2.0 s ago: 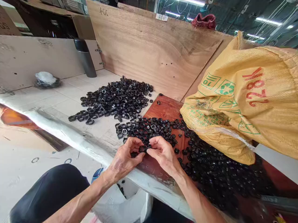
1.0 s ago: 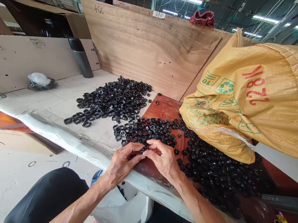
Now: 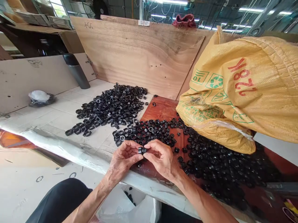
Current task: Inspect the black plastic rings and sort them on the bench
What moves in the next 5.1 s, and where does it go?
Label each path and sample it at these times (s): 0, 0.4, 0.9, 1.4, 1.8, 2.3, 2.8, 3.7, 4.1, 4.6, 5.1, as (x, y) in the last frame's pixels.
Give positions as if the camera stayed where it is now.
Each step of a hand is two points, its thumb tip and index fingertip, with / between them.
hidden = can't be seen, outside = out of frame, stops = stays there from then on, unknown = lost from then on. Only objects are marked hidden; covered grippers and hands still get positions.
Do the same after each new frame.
black plastic ring: (140, 151) (142, 151) (141, 151) (142, 151) (144, 153) (141, 153) (145, 149) (143, 152) (143, 153) (132, 222) hidden
left hand: (144, 155)/(139, 149) (145, 156)/(142, 150) (143, 154)/(142, 149) (143, 154)/(142, 150) (144, 156)/(145, 152) unknown
right hand: (146, 154)/(145, 149) (147, 153)/(144, 150) (146, 154)/(142, 152) (147, 153)/(145, 148) (146, 152)/(144, 150) (144, 155)/(144, 148) (149, 154)/(150, 161) (146, 154)/(146, 153) (146, 157)/(145, 155) (148, 164)/(147, 160) (142, 163)/(143, 159)

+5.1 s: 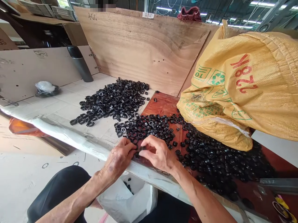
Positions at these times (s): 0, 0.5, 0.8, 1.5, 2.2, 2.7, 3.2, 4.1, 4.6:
black plastic ring: (136, 154) (137, 147) (139, 146) (139, 145) (139, 143) (140, 144) (140, 145) (140, 146) (140, 143)
small black plastic insert: (141, 149) (142, 145) (143, 145) (149, 140) (143, 143) stops
left hand: (133, 149)/(136, 150) (136, 151)/(137, 143) (140, 149)/(138, 143) (139, 148)/(139, 142) (140, 148)/(139, 141) (139, 148)/(140, 142) (140, 148)/(141, 143) (140, 149)/(142, 144) (139, 146)/(140, 142)
right hand: (141, 153)/(141, 149) (144, 147)/(140, 142) (144, 148)/(141, 145) (148, 142)/(147, 139) (144, 146)/(142, 141) (143, 146)/(141, 141) (143, 146)/(142, 147) (142, 144)/(146, 151) (143, 143)/(149, 154)

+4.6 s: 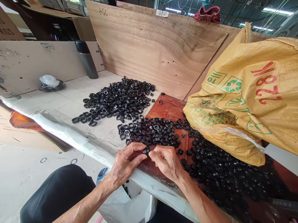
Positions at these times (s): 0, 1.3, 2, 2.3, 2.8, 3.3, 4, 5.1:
black plastic ring: (146, 151) (140, 187) hidden hidden hidden hidden hidden hidden
black plastic ring: hidden hidden hidden (135, 153) (138, 152) (140, 152) (145, 150) (145, 149)
left hand: (145, 154)/(146, 149) (141, 181)/(143, 178) (135, 150)/(138, 143) (138, 154)/(139, 151) (142, 154)/(148, 151) (143, 152)/(146, 147) stops
right hand: (150, 151)/(154, 163) (159, 149)/(163, 153) (149, 154)/(144, 150) (154, 151)/(150, 150) (145, 156)/(147, 153) (152, 150)/(150, 145) (149, 151)/(147, 147) (150, 152)/(154, 161)

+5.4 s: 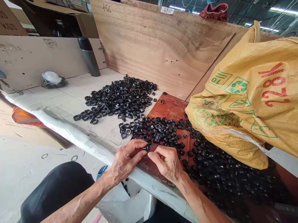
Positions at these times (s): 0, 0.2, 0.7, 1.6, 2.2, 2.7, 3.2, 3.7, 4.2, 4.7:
black plastic ring: (146, 148) (147, 150) (142, 172) (141, 181) hidden hidden hidden hidden hidden hidden
black plastic ring: hidden hidden hidden (140, 162) (140, 146) (146, 150) stops
small black plastic insert: hidden hidden hidden (146, 165) (153, 149) (150, 149) stops
left hand: (144, 150)/(147, 145) (144, 152)/(148, 147) (136, 178)/(146, 171) (138, 163)/(140, 167) (140, 146)/(143, 142) (145, 154)/(147, 147) stops
right hand: (150, 154)/(152, 158) (150, 154)/(149, 151) (144, 164)/(145, 163) (145, 168)/(145, 166) (151, 153)/(152, 145) (149, 153)/(151, 150) (149, 154)/(148, 147) (149, 155)/(148, 154) (149, 155)/(150, 157) (150, 156)/(154, 160)

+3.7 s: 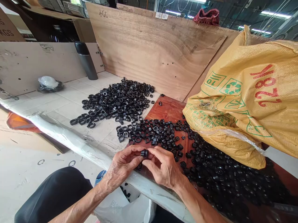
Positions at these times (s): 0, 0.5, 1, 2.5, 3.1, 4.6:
black plastic ring: (144, 154) (144, 154) (143, 153) (141, 164) hidden hidden
small black plastic insert: (147, 153) (147, 153) (145, 152) (144, 162) hidden hidden
left hand: (143, 157)/(145, 151) (143, 156)/(145, 150) (143, 156)/(145, 150) (134, 173)/(143, 163) (132, 147)/(134, 142) (137, 153)/(141, 146)
right hand: (146, 158)/(146, 157) (146, 158)/(147, 160) (147, 159)/(151, 163) (144, 164)/(144, 164) (149, 154)/(148, 152) (148, 160)/(145, 157)

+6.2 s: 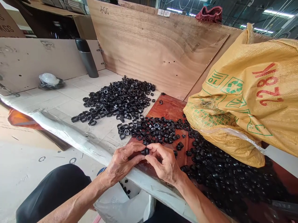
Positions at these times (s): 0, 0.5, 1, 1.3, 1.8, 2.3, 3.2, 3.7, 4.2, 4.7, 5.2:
black plastic ring: (144, 152) (144, 151) (144, 152) (143, 152) (144, 152) (145, 153) (144, 150) (144, 155) (133, 218) hidden hidden
black plastic ring: hidden hidden hidden hidden hidden hidden hidden hidden (131, 148) (133, 150) (139, 149)
left hand: (143, 156)/(145, 149) (143, 156)/(145, 148) (143, 155)/(146, 148) (142, 156)/(145, 148) (144, 156)/(146, 148) (143, 157)/(147, 149) (143, 155)/(146, 148) (142, 160)/(145, 153) (134, 159)/(131, 151) (135, 151)/(142, 145) (138, 153)/(141, 144)
right hand: (147, 155)/(146, 149) (146, 155)/(147, 150) (146, 154)/(145, 148) (146, 154)/(149, 148) (147, 153)/(146, 149) (146, 155)/(146, 150) (148, 154)/(154, 163) (147, 157)/(146, 155) (159, 148)/(160, 149) (146, 157)/(147, 149) (149, 152)/(145, 146)

